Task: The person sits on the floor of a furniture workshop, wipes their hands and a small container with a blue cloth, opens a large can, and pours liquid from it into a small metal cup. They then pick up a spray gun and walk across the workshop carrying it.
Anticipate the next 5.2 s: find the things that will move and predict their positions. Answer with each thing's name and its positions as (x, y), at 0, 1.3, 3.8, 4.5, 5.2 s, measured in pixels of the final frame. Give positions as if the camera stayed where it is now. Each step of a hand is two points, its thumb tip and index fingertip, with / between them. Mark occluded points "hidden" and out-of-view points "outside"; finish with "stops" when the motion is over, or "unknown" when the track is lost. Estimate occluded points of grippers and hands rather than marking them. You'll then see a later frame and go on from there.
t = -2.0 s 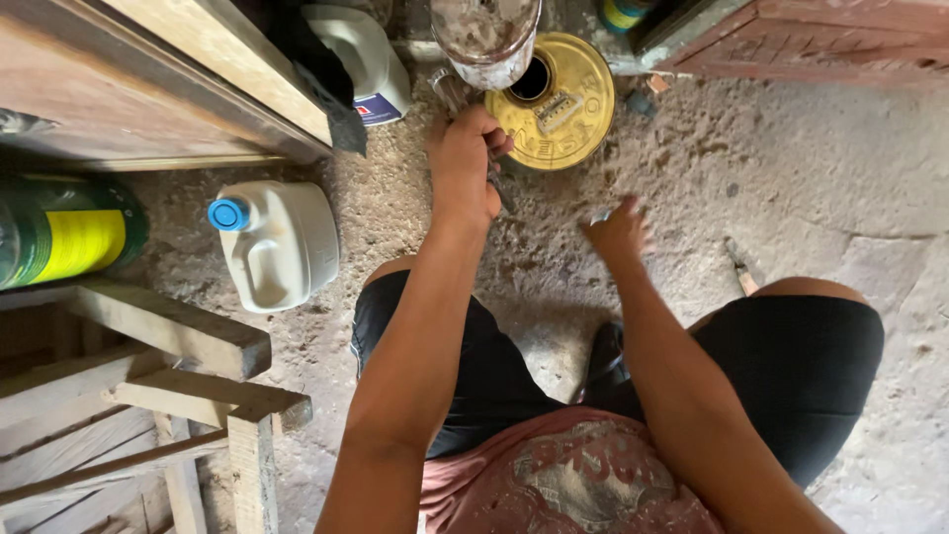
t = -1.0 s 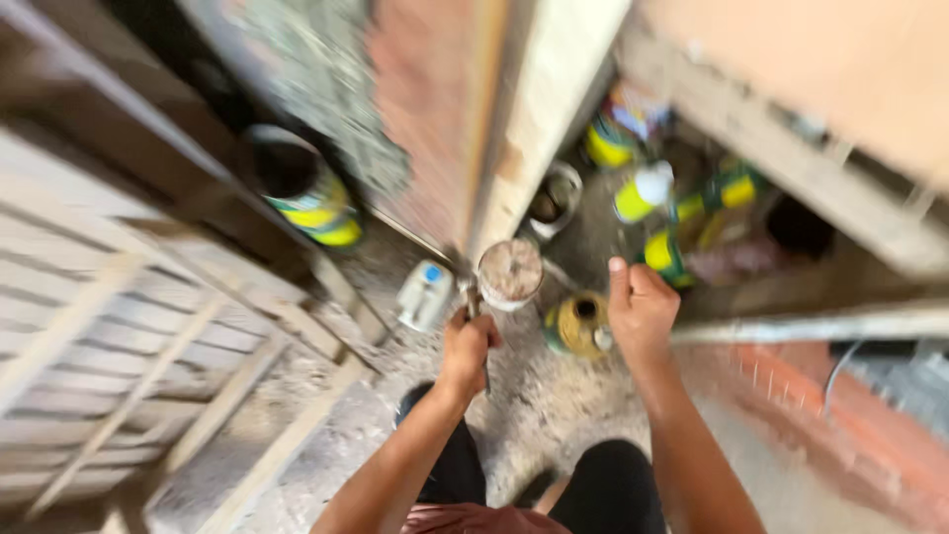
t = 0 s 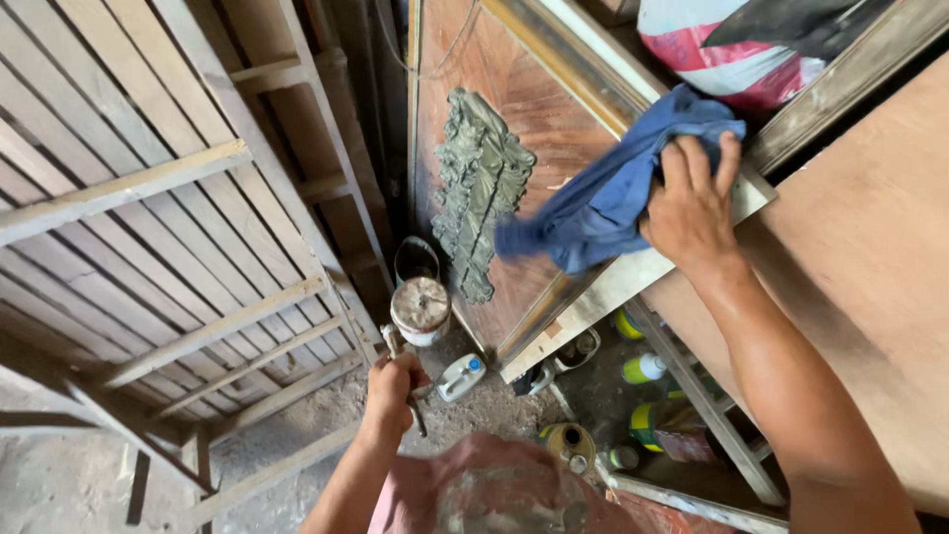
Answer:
metal spray gun with cup: (415, 320) (380, 340) outside outside outside
blue cloth: (623, 185) (571, 342) hidden hidden hidden
left hand: (411, 359)/(413, 360) (371, 377)/(373, 375) outside outside outside
right hand: (647, 201)/(657, 181) (621, 270)/(624, 276) (353, 506)/(338, 485) unknown

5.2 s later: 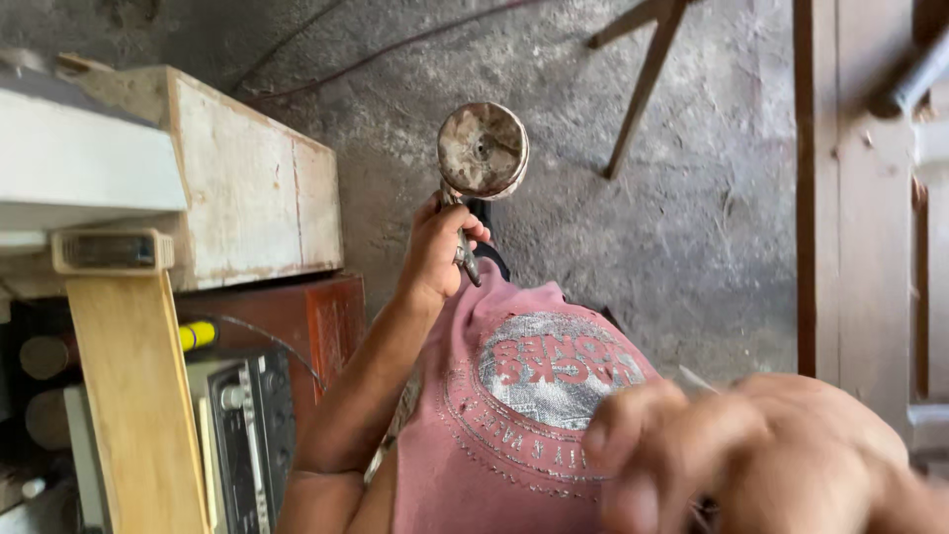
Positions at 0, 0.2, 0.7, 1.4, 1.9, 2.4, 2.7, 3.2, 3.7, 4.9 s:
metal spray gun with cup: (477, 163) (445, 71) outside outside outside outside outside outside outside outside
left hand: (468, 213)/(468, 209) (436, 116)/(438, 108) outside outside outside outside outside outside outside outside
right hand: outside/(789, 516) (684, 16)/(667, 4) outside outside outside outside outside outside outside outside

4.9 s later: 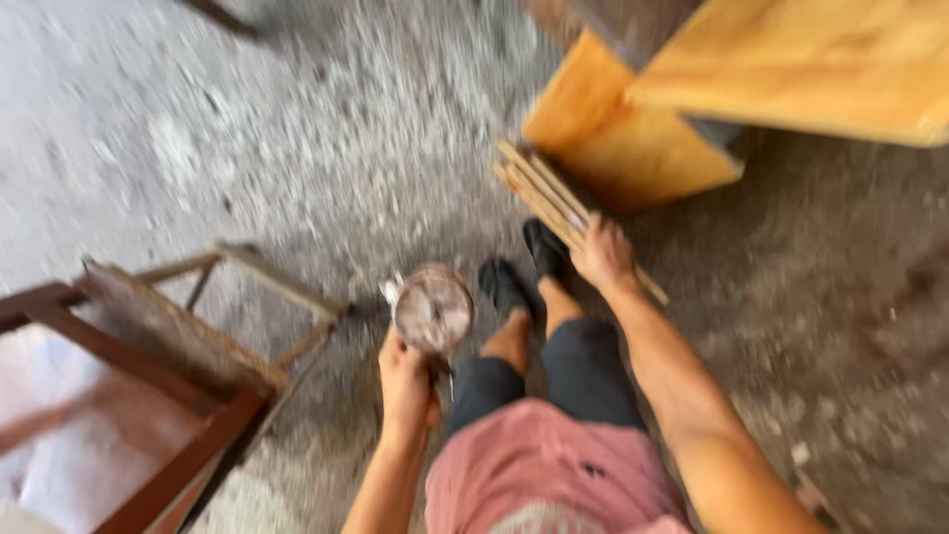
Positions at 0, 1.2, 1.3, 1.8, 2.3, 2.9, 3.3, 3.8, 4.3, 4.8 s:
metal spray gun with cup: (430, 314) (488, 128) (499, 94) outside outside outside outside outside outside hidden
stack of small wooden panels: (556, 205) (608, 148) stops
large varnished wooden board: (801, 67) outside outside outside outside outside outside stops
left hand: (429, 339)/(423, 307) (496, 204)/(483, 154) (496, 180)/(484, 134) (416, 97)/(424, 73) outside outside outside outside outside unknown
right hand: (572, 241)/(593, 204) outside outside outside (915, 16)/outside (892, 100)/outside outside outside outside outside

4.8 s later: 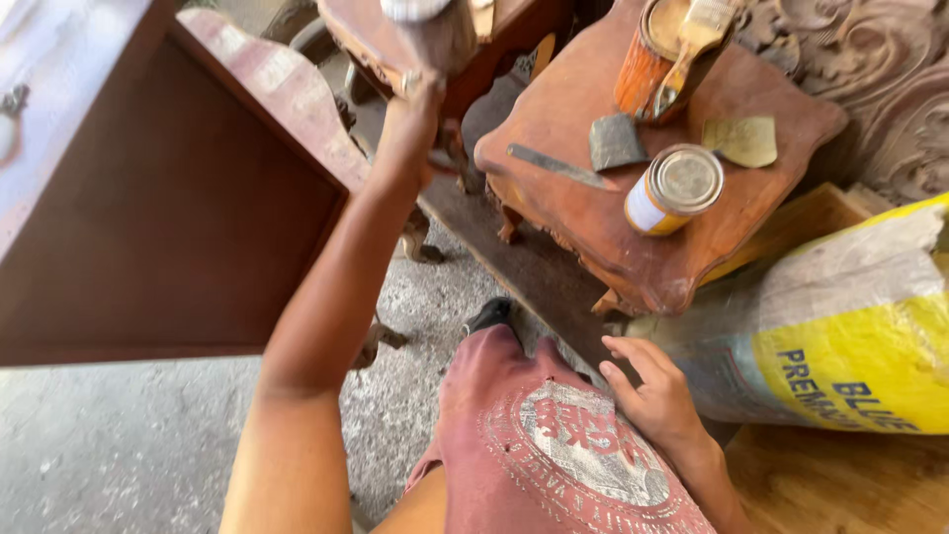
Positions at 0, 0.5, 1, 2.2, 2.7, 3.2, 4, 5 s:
metal spray gun with cup: (430, 33) outside outside outside (494, 6) (494, 6) (494, 6) hidden
large varnished wooden board: (838, 482) (838, 482) (838, 482) (838, 482) (878, 524) (838, 478) outside (821, 276)
yellow and white sack of scraps: (823, 334) (823, 334) (823, 334) (823, 334) (823, 334) (837, 345) (772, 359) (845, 444)
left hand: (430, 79)/(443, 101) outside outside outside (778, 303)/(870, 228) (732, 413)/(741, 412) (616, 442)/(614, 439) (748, 455)/(774, 442)
right hand: (607, 366)/(610, 338) (633, 289)/(649, 259) (643, 274)/(664, 249) (652, 284)/(672, 262) (898, 533)/outside (850, 520)/outside outside (946, 438)/(945, 420)

